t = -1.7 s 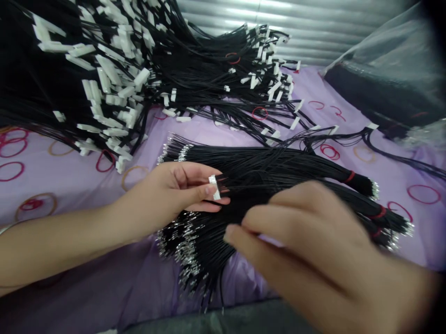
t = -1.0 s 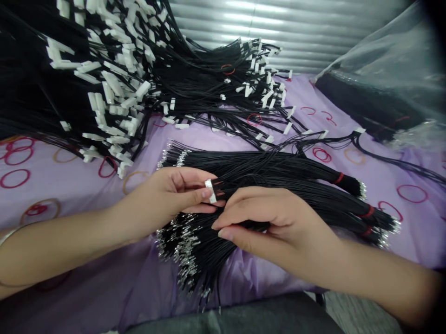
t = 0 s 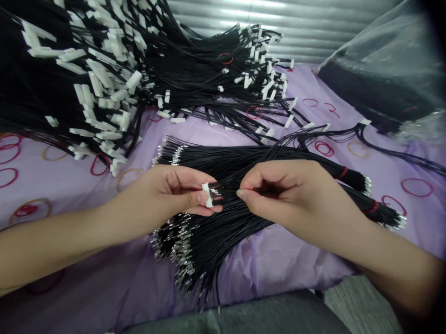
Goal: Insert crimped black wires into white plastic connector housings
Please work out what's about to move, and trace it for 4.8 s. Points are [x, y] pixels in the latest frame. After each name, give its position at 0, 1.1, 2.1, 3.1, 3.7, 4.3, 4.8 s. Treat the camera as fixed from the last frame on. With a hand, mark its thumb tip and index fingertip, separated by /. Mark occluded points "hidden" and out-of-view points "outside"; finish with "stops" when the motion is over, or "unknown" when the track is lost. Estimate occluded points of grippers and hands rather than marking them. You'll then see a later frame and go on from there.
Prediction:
white plastic connector housing with black wires: [207, 195] [203, 180] [209, 196] [210, 200] [210, 199] [200, 170] [195, 188]
pair of crimped black wires: [231, 193] [244, 206] [234, 192] [229, 196] [220, 196] hidden hidden
left hand: [216, 196]/[227, 190] [210, 184]/[217, 172] [227, 196]/[226, 202] [227, 201]/[224, 207] [225, 199]/[225, 207] [215, 180]/[218, 156] [195, 196]/[212, 168]
right hand: [241, 197]/[250, 210] [251, 211]/[264, 224] [241, 199]/[250, 209] [240, 202]/[247, 213] [226, 194]/[231, 208] [210, 237]/[211, 237] [242, 238]/[227, 245]

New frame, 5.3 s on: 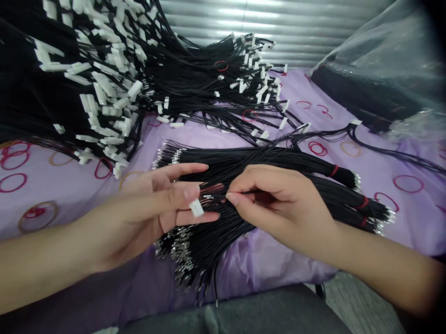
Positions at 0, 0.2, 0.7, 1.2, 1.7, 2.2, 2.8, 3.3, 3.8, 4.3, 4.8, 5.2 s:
white plastic connector housing with black wires: [197, 208] [195, 202] [200, 210] [200, 210] [200, 210] [201, 212] [200, 210] [200, 210] [202, 194] [201, 188] stops
pair of crimped black wires: [225, 196] [221, 193] [219, 203] [218, 207] [218, 208] [216, 208] [216, 204] [213, 209] [241, 203] [251, 220] hidden hidden
left hand: [208, 188]/[210, 167] [216, 205]/[223, 166] [219, 213]/[241, 174] [220, 215]/[240, 169] [216, 215]/[242, 165] [214, 218]/[247, 167] [213, 219]/[232, 165] [212, 222]/[232, 165] [216, 200]/[213, 187] [218, 188]/[213, 179] [216, 190]/[212, 177] [214, 189]/[213, 176]
right hand: [231, 196]/[234, 209] [230, 195]/[228, 204] [228, 202]/[230, 213] [228, 206]/[229, 218] [227, 208]/[231, 221] [225, 207]/[225, 215] [224, 203]/[224, 208] [221, 209]/[221, 215] [241, 194]/[225, 188] [228, 204]/[227, 201] [218, 254]/[220, 230] [209, 238]/[223, 245]

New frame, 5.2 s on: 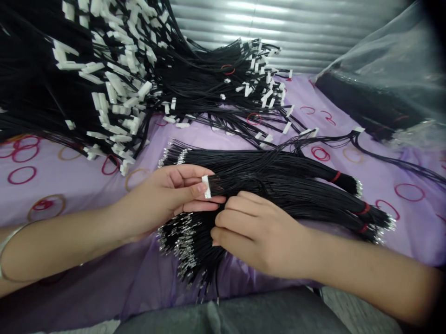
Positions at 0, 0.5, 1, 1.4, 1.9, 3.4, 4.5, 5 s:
white plastic connector housing with black wires: [207, 186] [207, 186] [206, 187] [207, 190] [208, 189] [208, 191] [204, 186] [204, 169]
left hand: [219, 189]/[219, 177] [218, 187]/[218, 175] [221, 189]/[220, 180] [222, 190]/[221, 181] [224, 189]/[221, 180] [224, 194]/[219, 182] [209, 188]/[229, 175] [208, 183]/[205, 192]
right hand: [212, 237]/[225, 245] [218, 230]/[219, 236] [238, 199]/[243, 211] [236, 201]/[240, 210] [235, 200]/[241, 211] [228, 194]/[230, 207] [234, 202]/[225, 166] [229, 247]/[213, 239]

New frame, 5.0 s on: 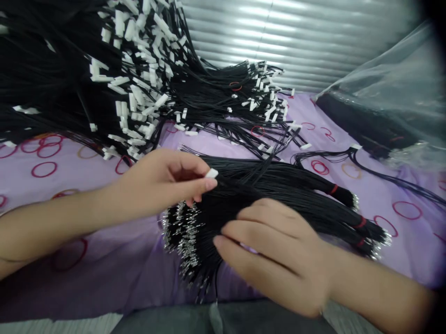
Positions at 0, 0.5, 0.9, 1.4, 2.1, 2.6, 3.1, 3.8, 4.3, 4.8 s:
white plastic connector housing with black wires: [211, 174] [204, 181] [206, 193] [207, 194] [208, 197] stops
small bunch of crimped black wires: hidden hidden [221, 231] [231, 225] [229, 202] [230, 203] [229, 202] [228, 202] [227, 207] [226, 205]
left hand: [214, 187]/[211, 195] [216, 185]/[214, 187] [218, 199]/[215, 196] [221, 197]/[217, 193] [218, 200]/[218, 200] [217, 200]/[222, 200] [221, 199]/[222, 201] [219, 202]/[223, 200] [220, 203]/[223, 203] [224, 204]/[222, 207]
right hand: [231, 244]/[216, 238] [223, 226]/[218, 227] [228, 226]/[221, 230] [231, 222]/[226, 226] [236, 202]/[244, 213] [237, 202]/[245, 215] [237, 203]/[243, 214] [234, 201]/[242, 214] [236, 207]/[240, 216] [232, 205]/[233, 212]

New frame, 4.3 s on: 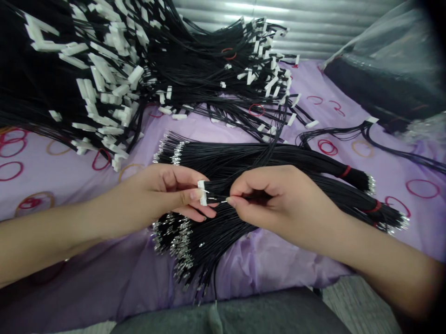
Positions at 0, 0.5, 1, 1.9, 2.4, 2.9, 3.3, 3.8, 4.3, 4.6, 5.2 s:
small bunch of crimped black wires: [223, 200] [223, 199] [221, 197] [217, 198] [217, 197] [217, 198] [213, 198] [219, 195] [219, 200] [218, 201] [220, 194]
left hand: [214, 197]/[218, 197] [219, 199]/[216, 203] [218, 196]/[217, 202] [214, 195]/[214, 195] [220, 199]/[211, 199] [217, 206]/[221, 183] [216, 207]/[219, 191] [218, 203]/[221, 189] [220, 200]/[219, 186] [219, 201]/[220, 190] [219, 204]/[221, 188]
right hand: [234, 201]/[238, 211] [229, 198]/[231, 206] [230, 197]/[233, 209] [223, 198]/[229, 206] [225, 195]/[224, 204] [223, 195]/[224, 205] [215, 197]/[217, 206] [214, 201]/[216, 202] [223, 193]/[216, 200] [224, 199]/[219, 202] [224, 199]/[222, 197]

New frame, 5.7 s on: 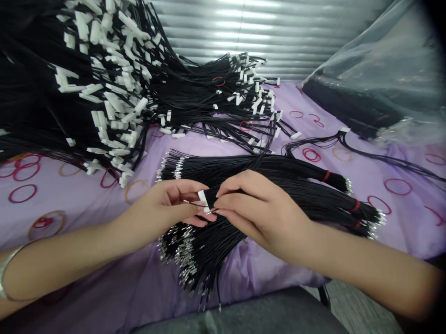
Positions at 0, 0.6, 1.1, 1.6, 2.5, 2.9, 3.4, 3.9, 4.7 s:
small bunch of crimped black wires: [214, 209] [215, 202] [212, 203] [220, 192] [215, 206] [212, 213] [216, 208] [212, 213] [213, 203]
left hand: [212, 208]/[214, 195] [215, 210]/[217, 203] [214, 208]/[217, 204] [213, 210]/[217, 203] [209, 208]/[215, 201] [210, 211]/[215, 196] [207, 209]/[215, 200] [212, 209]/[216, 198] [213, 210]/[219, 201]
right hand: [220, 210]/[215, 208] [219, 196]/[221, 202] [215, 199]/[217, 208] [224, 191]/[220, 200] [209, 217]/[203, 226] [220, 215]/[219, 223] [224, 210]/[228, 224] [216, 214]/[219, 223] [218, 201]/[223, 210]

